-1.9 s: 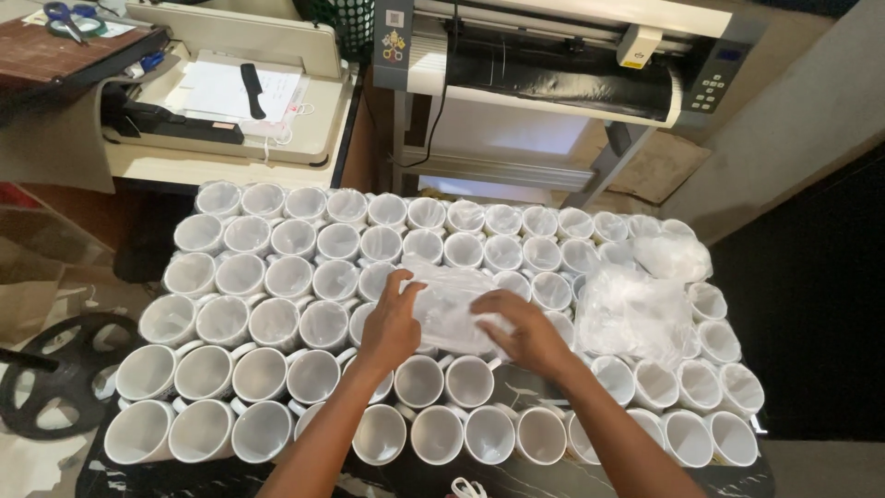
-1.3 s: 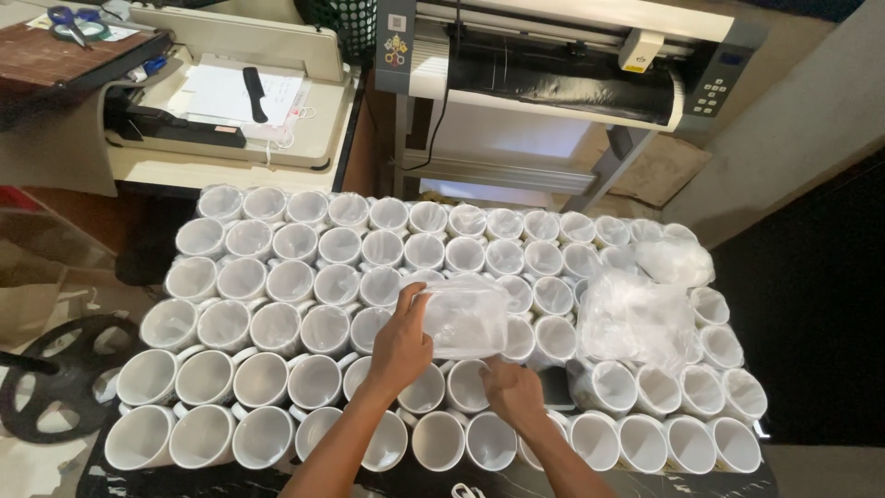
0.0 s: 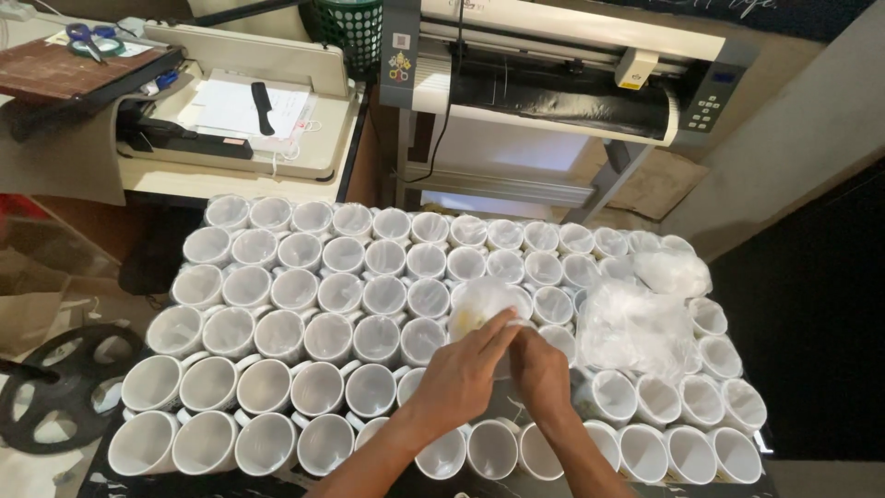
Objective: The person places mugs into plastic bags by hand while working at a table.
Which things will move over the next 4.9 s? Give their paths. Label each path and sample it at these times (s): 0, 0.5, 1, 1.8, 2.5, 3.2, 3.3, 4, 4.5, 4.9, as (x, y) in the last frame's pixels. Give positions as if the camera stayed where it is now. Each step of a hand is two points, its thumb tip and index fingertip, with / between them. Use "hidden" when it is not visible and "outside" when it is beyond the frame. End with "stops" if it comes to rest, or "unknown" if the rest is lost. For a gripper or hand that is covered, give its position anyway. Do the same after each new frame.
white mug with yellow print: (487, 313) (513, 308) (525, 328) (471, 372) (449, 370) (453, 363) (459, 367) (452, 370) (463, 367) (464, 365)
clear plastic bag: (488, 307) (496, 315) (520, 335) (485, 376) (458, 360) (464, 342) (469, 342) (475, 351) (483, 355) (486, 355)
left hand: (486, 366)/(512, 322) (477, 379)/(482, 342) (478, 409)/(489, 404) (456, 339)/(481, 343) (416, 344)/(455, 343) (419, 342)/(459, 340) (420, 343)/(458, 339) (420, 345)/(460, 343) (434, 340)/(461, 339) (432, 342)/(469, 348)
right hand: (514, 350)/(509, 339) (519, 334)/(521, 317) (530, 354)/(550, 327) (507, 379)/(487, 341) (519, 328)/(523, 315) (476, 411)/(471, 360) (489, 405)/(489, 400) (472, 382)/(467, 377) (470, 401)/(469, 391) (468, 399)/(467, 386)

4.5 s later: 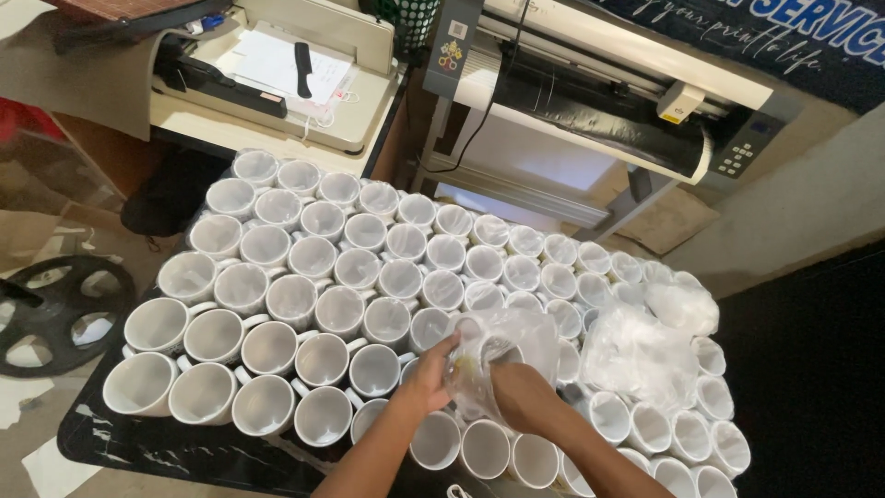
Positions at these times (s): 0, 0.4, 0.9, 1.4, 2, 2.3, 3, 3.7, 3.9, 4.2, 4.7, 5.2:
clear plastic bag: (502, 356) (507, 356) (509, 349) (499, 345) (496, 348) (487, 363) (487, 362) (490, 350) (474, 355) (478, 353) (484, 351) (489, 362)
left hand: (455, 332)/(479, 336) (455, 334)/(488, 346) (451, 335)/(481, 338) (446, 334)/(480, 336) (444, 337)/(480, 343) (445, 336)/(483, 345) (441, 340)/(480, 342) (441, 336)/(477, 339) (444, 339)/(473, 340) (449, 338)/(486, 339) (448, 335)/(486, 334) (472, 340)/(508, 354)
right hand: (486, 398)/(485, 388) (484, 395)/(484, 383) (498, 401)/(504, 402) (531, 383)/(542, 324) (556, 302)/(552, 283) (508, 350)/(480, 324) (513, 334)/(522, 317) (506, 419)/(522, 325) (471, 374)/(498, 316) (501, 346)/(504, 335) (560, 361)/(597, 288) (492, 355)/(502, 324)

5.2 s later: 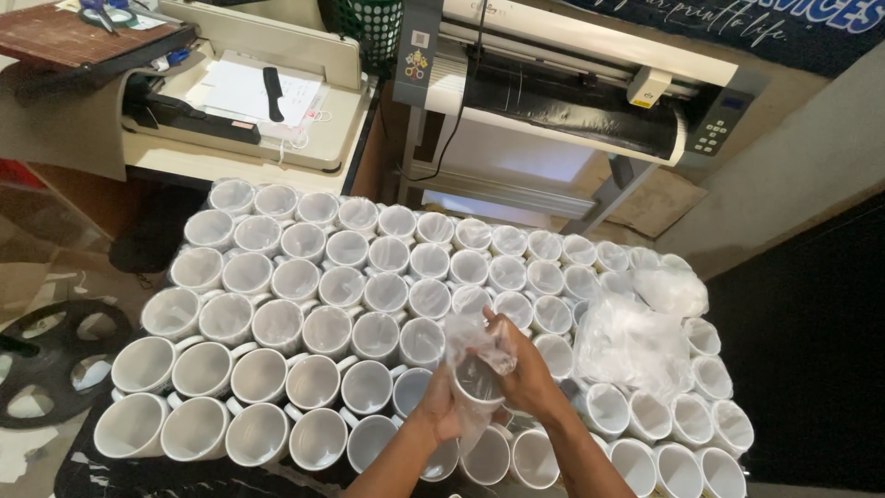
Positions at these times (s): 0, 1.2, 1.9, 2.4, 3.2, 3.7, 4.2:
white mug with yellow print: (476, 378) (478, 367) (479, 366) (470, 365) (560, 384) (559, 400) (553, 399)
clear plastic bag: (476, 367) (469, 367) (469, 366) (462, 368) (552, 378) (549, 397) (545, 396)
left hand: (458, 346)/(496, 356) (447, 339)/(479, 342) (445, 338)/(481, 341) (438, 342)/(463, 342) (488, 389)/(494, 384) (501, 401)/(504, 392) (532, 416)/(523, 381)
right hand: (477, 359)/(484, 327) (497, 382)/(482, 367) (468, 418)/(479, 388) (471, 398)/(485, 359) (562, 407)/(586, 363) (553, 420)/(568, 372) (550, 419)/(554, 372)

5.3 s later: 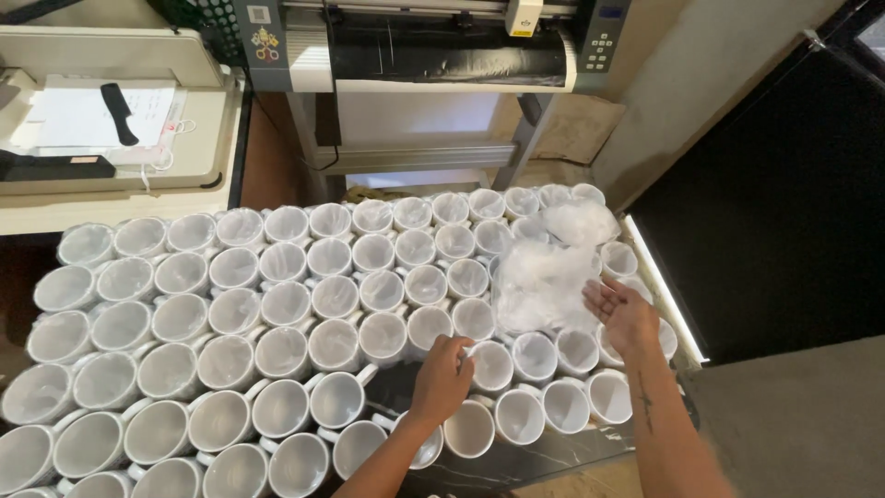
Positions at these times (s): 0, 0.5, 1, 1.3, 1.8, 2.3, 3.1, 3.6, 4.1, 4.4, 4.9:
clear plastic bag: hidden (543, 283) (566, 280) (547, 284) (428, 335) (342, 345) (383, 344) (429, 310) (376, 304) (324, 314) (292, 370)
left hand: (472, 361)/(468, 344) (532, 340)/(538, 294) (513, 337)/(518, 323) (519, 311)/(500, 280) (381, 308)/(374, 295) (292, 341)/(278, 320) (355, 325)/(352, 323) (387, 301)/(389, 289) (356, 313)/(343, 279) (302, 326)/(278, 295) (238, 389)/(238, 342)
right hand: (620, 286)/(602, 279) (554, 317)/(546, 306) (629, 266)/(619, 261) (593, 279)/(584, 276) (475, 319)/(479, 274) (376, 320)/(376, 314) (380, 354)/(386, 332) (443, 344)/(455, 293) (403, 374)/(385, 305) (361, 364)/(330, 323) (460, 295)/(484, 262)

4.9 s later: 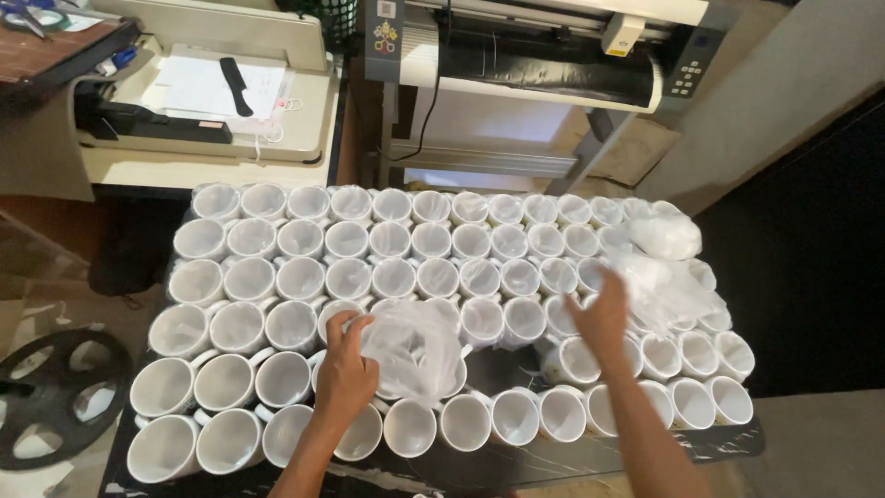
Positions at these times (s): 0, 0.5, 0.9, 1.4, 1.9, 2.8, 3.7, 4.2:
clear plastic bag: (413, 349) (417, 350) (432, 341) (435, 342) (442, 329) (434, 343) (419, 298) (436, 309)
bunch of clear plastic bags: (661, 292) (646, 278) (552, 277) (502, 274) (501, 251) (486, 277) stops
left hand: (365, 361)/(369, 318) (372, 359)/(375, 310) (387, 347)/(389, 299) (390, 349)/(392, 300) (410, 338)/(414, 288) (387, 354)/(389, 303) (372, 323)/(377, 271) (396, 336)/(395, 280)
right hand: (561, 297)/(589, 268) (635, 287)/(640, 264) (527, 326)/(522, 291) (470, 303)/(469, 290) (454, 324)/(451, 311) (479, 284)/(475, 282) (461, 316)/(464, 312) (463, 365)/(470, 371)

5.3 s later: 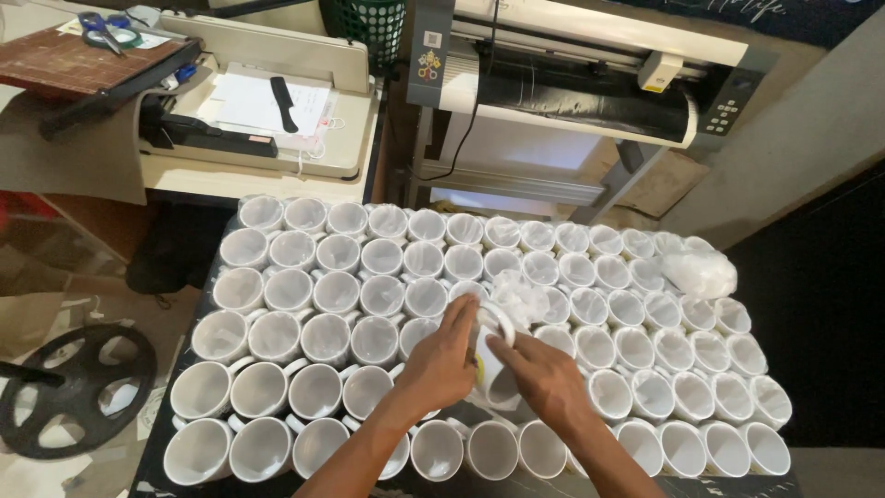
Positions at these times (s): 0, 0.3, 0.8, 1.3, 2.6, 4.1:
white mug with yellow print: (498, 362) (479, 313) (499, 327) (484, 366) (447, 372) (452, 387)
clear plastic bag: (474, 346) (483, 305) (517, 336) (510, 370) (472, 352) (469, 376)
left hand: (460, 360)/(472, 299) (495, 365)/(524, 308) (458, 312)/(449, 277) (469, 300)/(489, 329) (416, 341)/(452, 339) (415, 358)/(453, 354)
right hand: (514, 363)/(496, 335) (496, 357)/(492, 336) (502, 366)/(508, 340) (522, 384)/(533, 348) (483, 413)/(489, 362) (502, 396)/(495, 358)

